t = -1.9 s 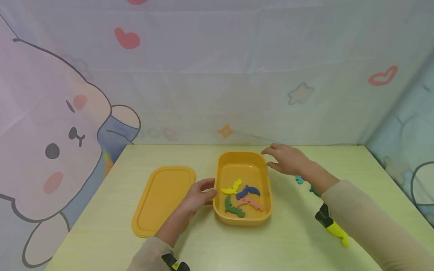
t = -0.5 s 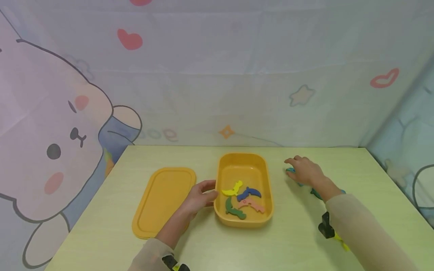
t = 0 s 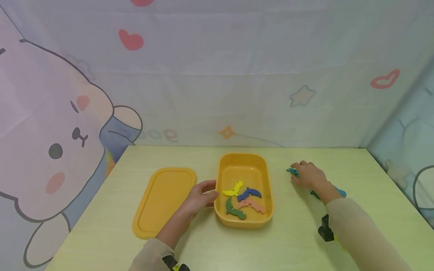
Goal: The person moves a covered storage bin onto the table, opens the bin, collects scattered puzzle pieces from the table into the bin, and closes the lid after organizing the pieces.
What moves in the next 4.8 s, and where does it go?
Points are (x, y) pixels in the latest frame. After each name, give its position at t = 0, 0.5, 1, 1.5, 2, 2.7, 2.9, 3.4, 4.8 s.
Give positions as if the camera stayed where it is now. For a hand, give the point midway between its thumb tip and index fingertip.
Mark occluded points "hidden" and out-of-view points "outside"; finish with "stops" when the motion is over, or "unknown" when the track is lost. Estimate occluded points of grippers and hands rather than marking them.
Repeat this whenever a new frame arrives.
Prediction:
teal puzzle piece: (294, 172) (294, 173) (289, 176) (288, 178) (287, 179) (288, 177) (289, 174) (286, 169) (260, 168)
right hand: (286, 170) (286, 172) (282, 173) (281, 176) (280, 177) (283, 174) (284, 172) (281, 168) (256, 167)

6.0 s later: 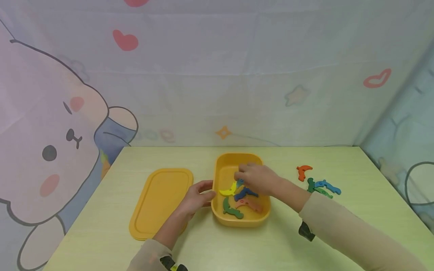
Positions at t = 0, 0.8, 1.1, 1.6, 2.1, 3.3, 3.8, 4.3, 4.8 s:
teal puzzle piece: (240, 183) (245, 195) stops
right hand: (237, 180) (236, 182) (240, 180) (251, 176) (265, 178) (293, 201) (304, 210) (311, 219) (313, 221)

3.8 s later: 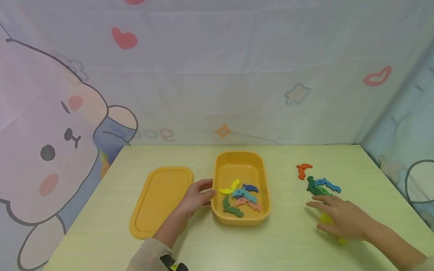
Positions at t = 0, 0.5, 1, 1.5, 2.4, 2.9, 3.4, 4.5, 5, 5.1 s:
round yellow puzzle piece: (328, 220) (328, 220) (330, 224) (329, 225) (328, 205) (318, 191) (305, 181) (267, 174) (256, 173) (254, 173)
right hand: (304, 209) (311, 218) (313, 220) (313, 221) (312, 201) (303, 188) (292, 180) (258, 174) (247, 174) (246, 173)

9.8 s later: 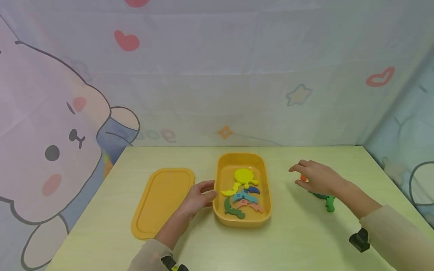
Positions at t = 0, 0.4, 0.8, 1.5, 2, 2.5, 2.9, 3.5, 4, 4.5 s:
dark green puzzle piece: (319, 196) (319, 196) (319, 196) (316, 189) (314, 190) (307, 191) (304, 191) (302, 187) stops
right hand: (287, 176) (293, 179) (299, 182) (304, 186) (303, 187) (297, 188) (294, 189) (294, 184) stops

